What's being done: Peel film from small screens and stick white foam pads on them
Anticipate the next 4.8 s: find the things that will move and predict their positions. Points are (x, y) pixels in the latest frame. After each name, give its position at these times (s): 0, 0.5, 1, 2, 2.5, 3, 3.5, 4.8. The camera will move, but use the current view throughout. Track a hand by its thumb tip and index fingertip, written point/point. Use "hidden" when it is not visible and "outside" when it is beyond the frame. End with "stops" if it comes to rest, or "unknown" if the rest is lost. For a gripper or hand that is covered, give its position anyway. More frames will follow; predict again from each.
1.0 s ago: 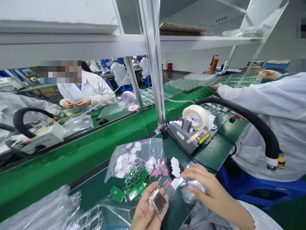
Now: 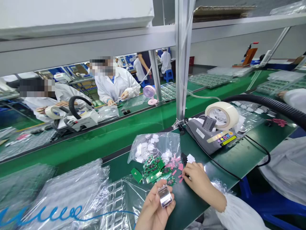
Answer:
small dark screen in clear frame: (165, 196) (173, 204) (175, 204) (170, 198) (172, 197) (170, 194) (176, 194) (181, 202)
white square pad: hidden hidden hidden (192, 169) (185, 186) (177, 185) (177, 183) (193, 174)
small pink strip: (181, 180) (172, 194) (170, 192) (167, 191) (170, 190) (168, 187) hidden (179, 192)
left hand: (159, 193)/(164, 181) (168, 203)/(173, 186) (170, 199)/(176, 188) (164, 194)/(172, 191) (165, 195)/(177, 189) (165, 192)/(173, 187) (172, 192)/(174, 187) (176, 199)/(188, 193)
right hand: (184, 174)/(184, 178) (180, 190)/(179, 199) (178, 191)/(176, 201) (194, 169)/(194, 169) (188, 184)/(183, 184) (178, 182)/(170, 175) (181, 182)/(174, 184) (197, 171)/(185, 170)

